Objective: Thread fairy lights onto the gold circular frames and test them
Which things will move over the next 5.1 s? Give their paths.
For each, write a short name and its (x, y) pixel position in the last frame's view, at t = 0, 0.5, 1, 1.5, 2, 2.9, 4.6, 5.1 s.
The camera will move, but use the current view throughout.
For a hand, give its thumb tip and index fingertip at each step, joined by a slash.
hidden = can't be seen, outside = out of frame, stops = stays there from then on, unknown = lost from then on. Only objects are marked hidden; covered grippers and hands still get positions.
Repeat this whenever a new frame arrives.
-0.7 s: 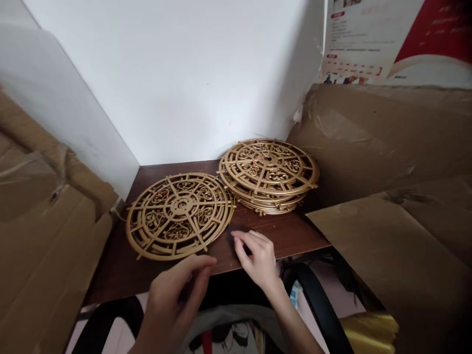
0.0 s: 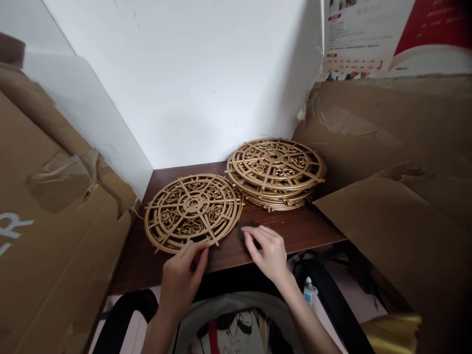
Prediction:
gold circular frame: (192, 206) (192, 206) (192, 206) (192, 206) (194, 209) (255, 75) (263, 165) (263, 165)
red lighter: (182, 279) (175, 297) (176, 297) (177, 293) (166, 300) (172, 296) (173, 301) (169, 303)
left hand: (206, 255)/(210, 252) (182, 253)/(185, 252) (184, 250)/(186, 248) (185, 247)/(188, 245) (155, 257)/(161, 257) (175, 252)/(179, 250) (180, 250)/(185, 252) (182, 250)/(187, 252)
right hand: (247, 237)/(241, 234) (249, 241)/(242, 238) (248, 241)/(242, 239) (219, 243)/(208, 233) (195, 257)/(202, 250) (296, 162)/(301, 178) unknown

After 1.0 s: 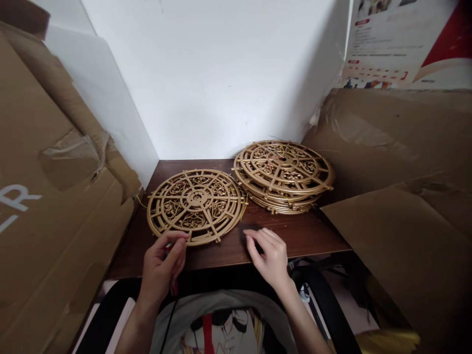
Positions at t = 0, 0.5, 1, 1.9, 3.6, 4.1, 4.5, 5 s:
gold circular frame: (196, 200) (196, 200) (197, 200) (284, 63) (275, 161) stops
red lighter: (174, 285) (175, 281) (165, 287) (170, 283) (171, 288) (167, 290) hidden hidden
left hand: (185, 240)/(187, 238) (187, 237)/(189, 236) (156, 243)/(162, 243) (176, 241)/(180, 239) (181, 239)/(186, 241) (183, 240)/(187, 242) (168, 235)/(173, 234) (164, 217)/(133, 209)
right hand: (249, 238)/(243, 236) (221, 236)/(211, 225) (196, 248)/(202, 242) (320, 158)/(323, 176) unknown

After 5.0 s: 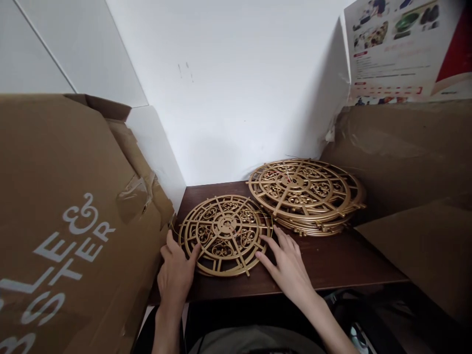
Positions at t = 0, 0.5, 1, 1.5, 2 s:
left hand: (197, 240)/(170, 233) (198, 251)/(192, 244) (213, 244)/(214, 239) (233, 225)/(233, 227) (226, 220)/(225, 223)
right hand: (259, 252)/(261, 236) (268, 246)/(266, 234) (273, 242)/(266, 241) (237, 215)/(232, 218) (244, 213)/(236, 214)

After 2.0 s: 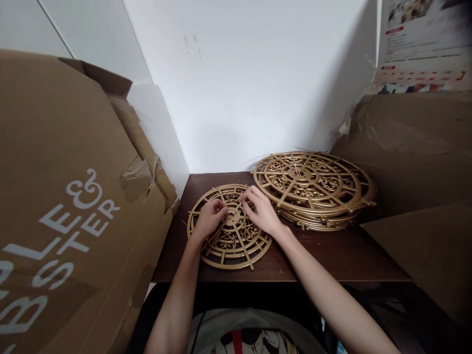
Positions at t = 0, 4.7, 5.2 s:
left hand: (228, 208)/(227, 211) (236, 208)/(237, 214) (237, 207)/(236, 212)

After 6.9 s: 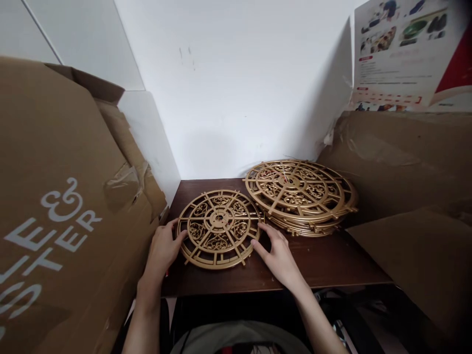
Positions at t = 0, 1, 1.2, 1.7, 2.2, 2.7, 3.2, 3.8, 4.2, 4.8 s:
gold circular frame: (219, 221) (226, 236) stops
red lighter: hidden hidden hidden (205, 248) (212, 223) (214, 224) (204, 236) (204, 238) (206, 220) (205, 219)
left hand: (184, 229)/(179, 220) (229, 230)/(229, 227) (231, 227)/(233, 231) (227, 220)/(227, 222) (228, 219)/(228, 222) (229, 222)/(229, 224) (222, 214)/(220, 212) stops
right hand: (254, 239)/(257, 224) (258, 244)/(254, 239) (244, 234)/(238, 235) (237, 213)/(228, 212) (224, 212)/(225, 215) (231, 205)/(232, 208) (225, 214)/(224, 217) stops

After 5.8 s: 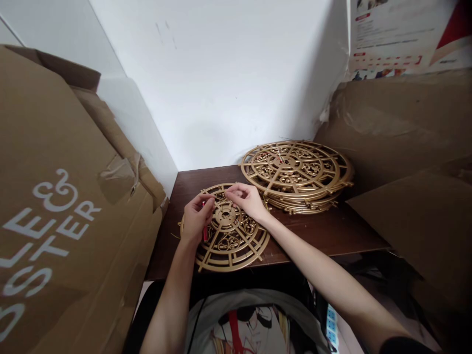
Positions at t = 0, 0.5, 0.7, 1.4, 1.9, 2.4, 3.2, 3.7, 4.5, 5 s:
red lighter: (206, 230) (205, 229) (206, 229) (215, 212) (217, 204) (218, 204) (217, 212) (217, 209) (213, 209) (207, 196)
left hand: (216, 199)/(214, 198) (215, 199)/(213, 198) (216, 199)/(214, 198) (217, 199)/(210, 192) (224, 203)/(218, 198) (224, 204)/(218, 195) (224, 203)/(221, 193) (225, 202)/(223, 196) (206, 190)/(200, 192) (200, 183)/(194, 190)
right hand: (224, 194)/(226, 195) (223, 196)/(225, 196) (221, 199)/(221, 198) (225, 193)/(225, 195) (222, 198)/(221, 197) (223, 197)/(221, 198) (225, 198)/(221, 198) (225, 197)/(222, 197) (229, 193)/(226, 193) (218, 210)/(218, 214)

